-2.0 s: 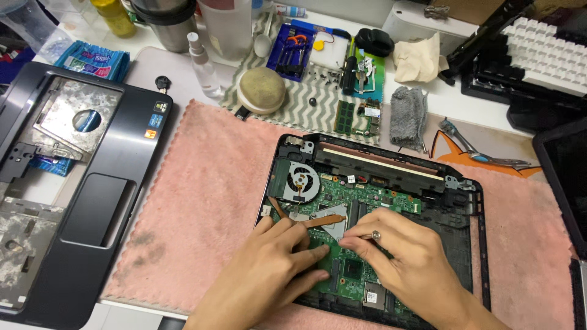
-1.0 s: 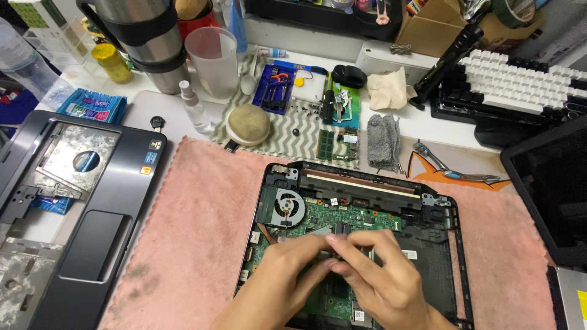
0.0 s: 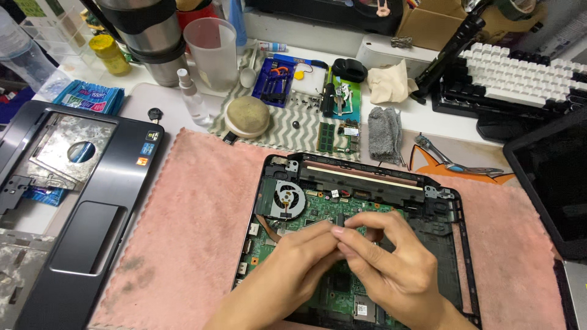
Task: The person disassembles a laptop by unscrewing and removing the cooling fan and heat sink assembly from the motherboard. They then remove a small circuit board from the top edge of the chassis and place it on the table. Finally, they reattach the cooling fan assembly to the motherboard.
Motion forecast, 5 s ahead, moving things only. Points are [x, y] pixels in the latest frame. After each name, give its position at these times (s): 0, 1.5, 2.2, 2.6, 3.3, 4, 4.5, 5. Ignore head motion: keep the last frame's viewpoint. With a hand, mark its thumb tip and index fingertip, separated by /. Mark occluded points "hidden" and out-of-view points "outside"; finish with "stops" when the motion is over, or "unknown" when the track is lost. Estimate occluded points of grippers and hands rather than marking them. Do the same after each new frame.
left hand: [346, 252]/[347, 255] [349, 255]/[346, 255] [350, 258]/[337, 259] [346, 255]/[347, 256] [345, 256]/[346, 251] [349, 258]/[336, 251] [346, 255]/[341, 253] [349, 258]/[343, 263]
right hand: [347, 245]/[336, 228] [347, 250]/[334, 233] [350, 258]/[333, 239] [346, 254]/[335, 237] [350, 255]/[333, 237] [352, 254]/[333, 238] stops

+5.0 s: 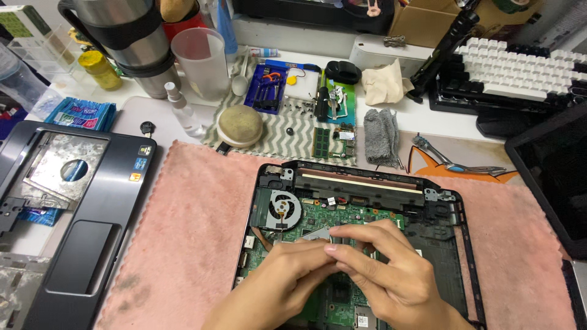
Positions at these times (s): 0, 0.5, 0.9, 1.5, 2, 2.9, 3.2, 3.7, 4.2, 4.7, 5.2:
small silver precision screwdriver: [354, 248] [355, 247] [355, 246] [355, 248] [353, 253] [349, 246] [348, 253] [341, 251] [341, 252] [345, 258] [344, 253]
left hand: [344, 269]/[338, 274] [348, 266]/[338, 264] [348, 268]/[335, 259] [348, 273]/[334, 260] [346, 277]/[326, 266] [283, 247]/[283, 220] [283, 268]/[288, 195] [282, 263]/[282, 187] [272, 226]/[269, 182] [253, 204]/[257, 200] [268, 221]/[263, 200]
right hand: [347, 262]/[330, 245] [348, 261]/[329, 246] [344, 264]/[329, 245] [344, 265]/[328, 248] [340, 276]/[324, 257] [340, 256]/[332, 230] [339, 258]/[336, 232] [333, 256]/[335, 232] [345, 252]/[335, 228] [345, 254]/[347, 241] [343, 251]/[346, 235]

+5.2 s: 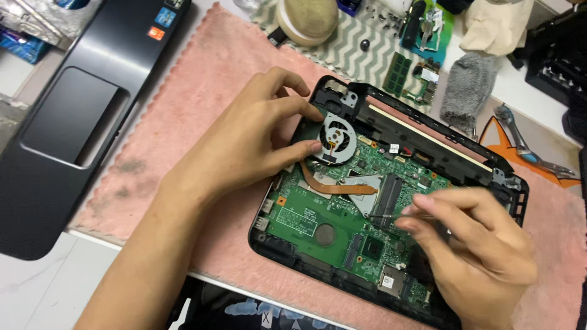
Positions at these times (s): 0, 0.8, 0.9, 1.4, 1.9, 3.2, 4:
small silver precision screwdriver: [405, 216] [416, 222] [413, 222] [414, 227] hidden hidden hidden
right hand: [401, 214]/[419, 197] [405, 220]/[430, 201] [415, 224]/[445, 199] [436, 230]/[434, 200] [373, 214]/[420, 217] [392, 217]/[402, 236] [387, 217]/[396, 231]

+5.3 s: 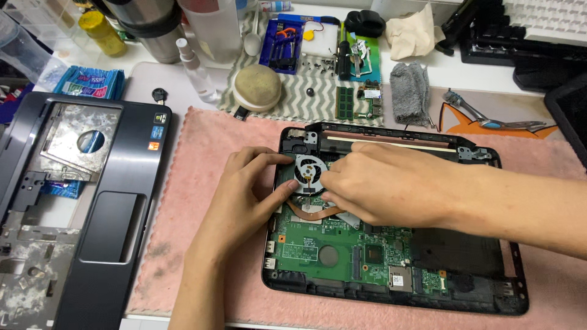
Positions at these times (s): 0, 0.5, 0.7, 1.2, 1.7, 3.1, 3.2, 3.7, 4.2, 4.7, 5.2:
right hand: [324, 199]/[351, 196] [325, 199]/[349, 196] [324, 199]/[348, 197] [326, 203]/[349, 202] [349, 202]/[354, 209] [319, 204]/[352, 190] [319, 200]/[353, 194] [339, 209]/[336, 213] [345, 198]/[347, 199] [338, 194]/[336, 196] [311, 194]/[326, 190]

